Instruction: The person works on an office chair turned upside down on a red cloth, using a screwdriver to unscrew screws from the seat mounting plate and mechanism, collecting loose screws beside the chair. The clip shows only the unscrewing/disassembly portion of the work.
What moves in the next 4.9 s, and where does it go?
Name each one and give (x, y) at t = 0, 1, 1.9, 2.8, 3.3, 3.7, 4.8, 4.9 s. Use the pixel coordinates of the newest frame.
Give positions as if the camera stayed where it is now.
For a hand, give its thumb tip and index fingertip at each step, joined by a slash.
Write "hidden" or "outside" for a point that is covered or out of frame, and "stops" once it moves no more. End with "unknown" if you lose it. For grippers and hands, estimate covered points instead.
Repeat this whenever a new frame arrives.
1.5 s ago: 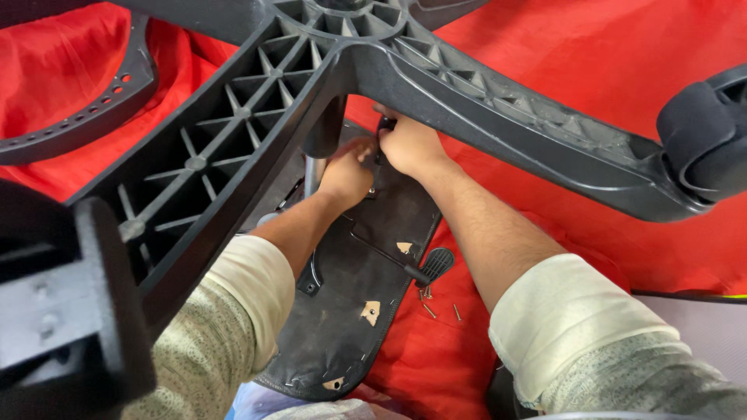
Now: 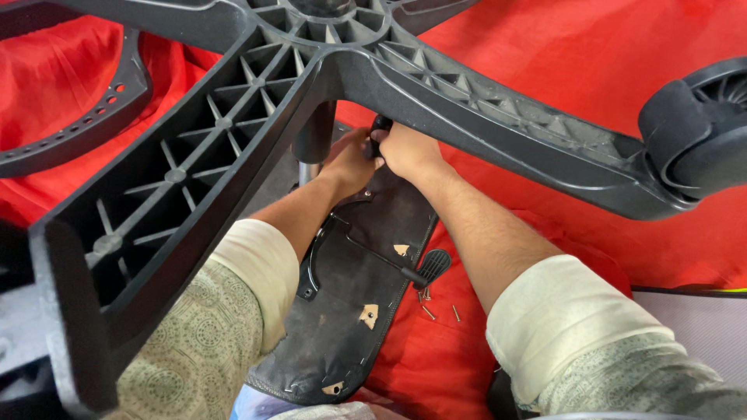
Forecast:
left hand: (379, 159)/(373, 134) (380, 165)/(373, 147) (377, 158)/(375, 143) (370, 166)/(367, 152) (362, 158)/(368, 140) (373, 160)/(370, 144) (370, 161)/(368, 139) (365, 157)/(367, 142)
right hand: (375, 133)/(386, 124) (360, 135)/(364, 120) (370, 139)/(365, 114) (358, 142)/(362, 119) (360, 135)/(360, 103) (366, 135)/(367, 101) stops

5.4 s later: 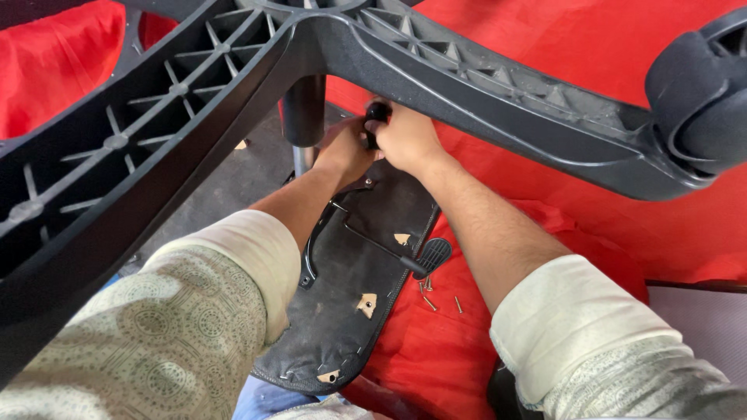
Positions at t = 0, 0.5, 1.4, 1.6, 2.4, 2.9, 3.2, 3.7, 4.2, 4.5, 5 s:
black-handled screwdriver: (372, 134) (370, 141) (370, 142) (372, 143) (369, 147) (370, 153) (373, 147) (372, 146) (371, 145) stops
left hand: (380, 154)/(374, 131) (377, 155)/(369, 137) (373, 154)/(370, 134) (388, 161)/(383, 145) (370, 160)/(378, 143) (374, 169)/(365, 152) (370, 157)/(375, 144) (373, 158)/(377, 144) (375, 159)/(372, 143) (380, 158)/(374, 143) (376, 152)/(372, 139)
right hand: (370, 125)/(373, 106) (360, 136)/(358, 111) (362, 132)/(364, 103) (355, 135)/(364, 122) (362, 132)/(372, 136) (365, 138)/(376, 134) (364, 132)/(381, 121) (366, 132)/(381, 116) (366, 133)/(377, 127) (356, 134)/(361, 116) (352, 131)/(367, 103)

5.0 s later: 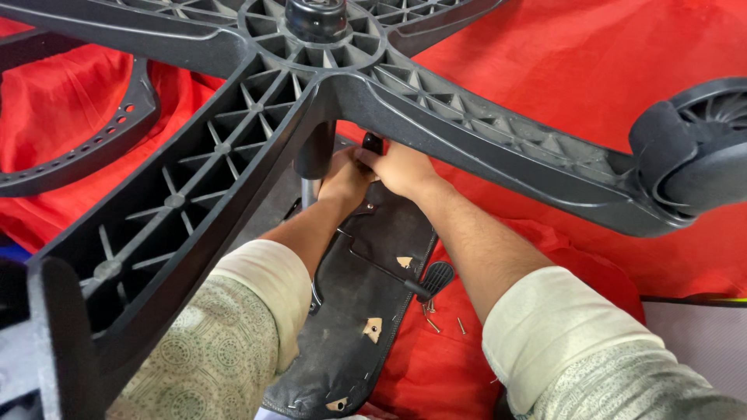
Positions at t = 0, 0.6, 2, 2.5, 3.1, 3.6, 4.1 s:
left hand: (379, 169)/(374, 156) (371, 171)/(374, 157) (377, 174)/(365, 163) (380, 171)/(369, 157) (371, 216)/(370, 193) (380, 236)/(377, 187) (380, 234)/(375, 187)
right hand: (356, 152)/(369, 123) (365, 151)/(374, 138) (351, 159)/(353, 142) (357, 151)/(355, 125) (362, 136)/(362, 117) (367, 137)/(352, 113) (370, 131)/(362, 107)

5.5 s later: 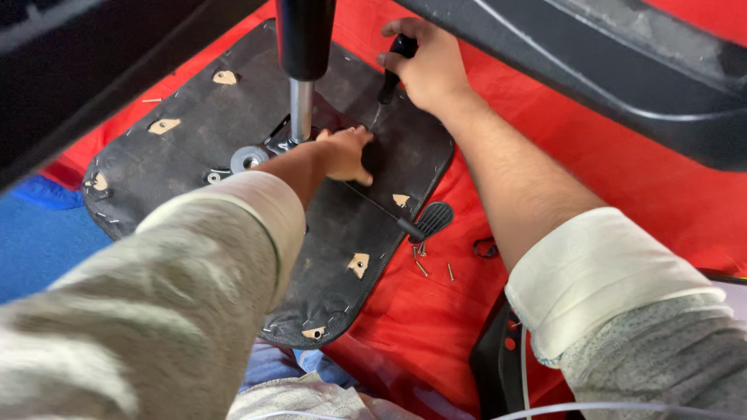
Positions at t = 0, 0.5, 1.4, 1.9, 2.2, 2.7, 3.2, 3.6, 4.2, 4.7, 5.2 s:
black-handled screwdriver: (390, 81) (381, 76) (383, 77) (383, 76) (385, 84) (375, 83) (375, 83) (373, 84) (376, 96) stops
left hand: (368, 184)/(370, 134) (378, 107)/(370, 91) (397, 96)/(389, 68) (391, 97)/(390, 71) (387, 109)/(384, 72) (380, 107)/(370, 86) (376, 108)/(372, 86) (376, 107)/(377, 88) (375, 116)/(372, 92) (373, 114)/(371, 94) (380, 113)/(375, 93)
right hand: (383, 61)/(388, 31) (374, 57)/(376, 28) (379, 65)/(383, 30) (387, 73)/(378, 34) (381, 69)/(377, 42) (368, 73)/(368, 50) (366, 74)/(367, 50) (365, 77)/(370, 40) (369, 78)/(384, 61) (379, 80)/(389, 67) (377, 79)/(380, 73)

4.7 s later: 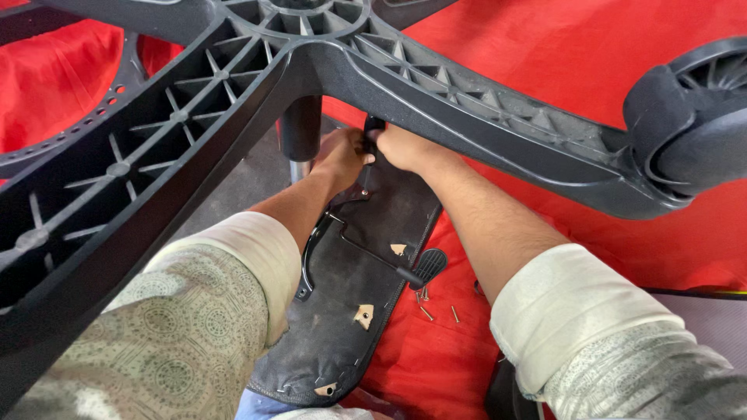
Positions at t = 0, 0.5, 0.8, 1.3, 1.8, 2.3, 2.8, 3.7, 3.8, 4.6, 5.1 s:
left hand: (371, 159)/(367, 141) (377, 158)/(370, 141) (382, 167)/(368, 149) (374, 169)/(367, 151) (376, 166)/(371, 144) (367, 165)/(364, 150) (367, 165)/(366, 151) (368, 171)/(360, 154) (369, 171)/(363, 159) (370, 171)/(368, 157) (376, 167)/(372, 145)
right hand: (370, 132)/(378, 119) (369, 131)/(372, 124) (363, 134)/(359, 117) (358, 130)/(360, 115) (351, 136)/(362, 119) (358, 140)/(369, 125) (369, 134)/(378, 123) (350, 142)/(355, 126) (352, 143)/(359, 122) (375, 137)/(380, 129) (373, 133)/(378, 130)

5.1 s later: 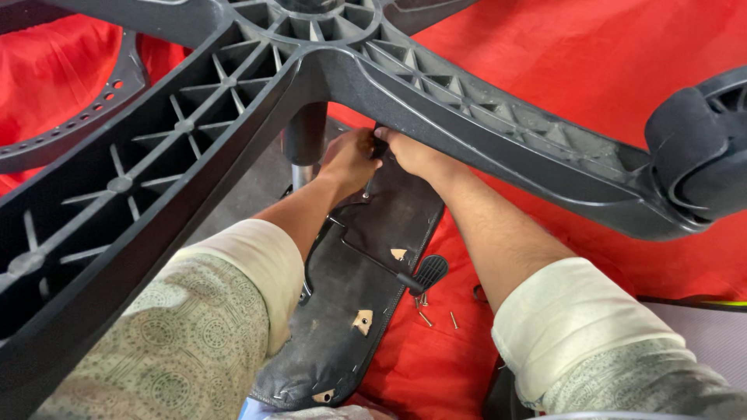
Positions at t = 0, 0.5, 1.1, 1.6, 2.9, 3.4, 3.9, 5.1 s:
black-handled screwdriver: (378, 149) (376, 148) (379, 147) (379, 146) (383, 145) (400, 127) stops
left hand: (381, 162)/(377, 140) (378, 168)/(374, 145) (382, 167)/(375, 147) (387, 161)/(377, 148) (386, 164)/(379, 146) (381, 213)/(383, 173) (377, 212)/(381, 170) (373, 213)/(377, 167)
right hand: (379, 128)/(384, 125) (369, 134)/(379, 133) (370, 131)/(379, 133) (366, 137)/(372, 121) (374, 135)/(377, 121) (388, 114)/(397, 92) (382, 112)/(392, 90) (386, 106)/(390, 90)

